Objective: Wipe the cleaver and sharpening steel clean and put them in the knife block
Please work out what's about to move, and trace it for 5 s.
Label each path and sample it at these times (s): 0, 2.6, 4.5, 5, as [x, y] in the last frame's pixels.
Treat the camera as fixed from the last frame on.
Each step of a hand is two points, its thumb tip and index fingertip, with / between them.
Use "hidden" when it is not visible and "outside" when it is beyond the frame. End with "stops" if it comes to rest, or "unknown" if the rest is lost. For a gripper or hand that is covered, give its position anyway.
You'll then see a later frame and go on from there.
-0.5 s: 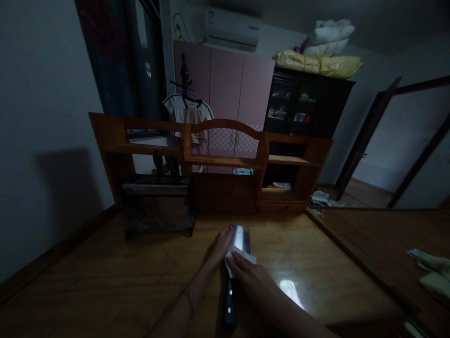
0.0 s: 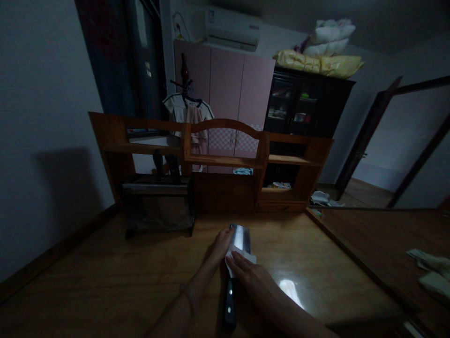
white wipe: [239, 257] [250, 269] [244, 220] [251, 221]
left hand: [235, 227]/[235, 233] [235, 228]/[236, 230] [238, 232]/[237, 231] [245, 235]/[241, 228]
right hand: [245, 274]/[226, 257] [258, 291]/[235, 267] [252, 230]/[243, 217] [258, 224]/[253, 213]

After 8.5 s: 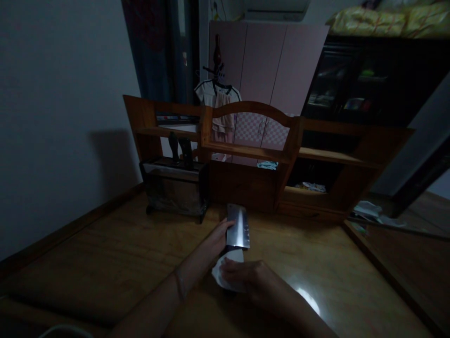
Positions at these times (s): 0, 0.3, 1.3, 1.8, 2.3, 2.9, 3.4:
white wipe: [228, 269] [232, 293] [232, 294] [231, 261] [231, 262] [234, 260] [236, 249]
right hand: [239, 285]/[218, 280] [242, 298]/[222, 303] [236, 299]/[223, 298] [238, 268]/[220, 252] [240, 269]/[222, 251] [249, 272]/[225, 253] [248, 264]/[230, 248]

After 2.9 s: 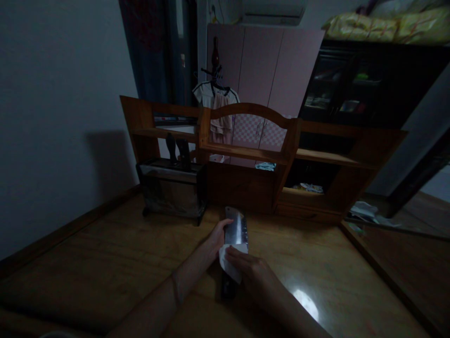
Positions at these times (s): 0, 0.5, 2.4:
white wipe: [231, 262] [234, 251] [228, 261]
right hand: [247, 275]/[222, 255] [246, 266]/[227, 250] [237, 270]/[222, 261]

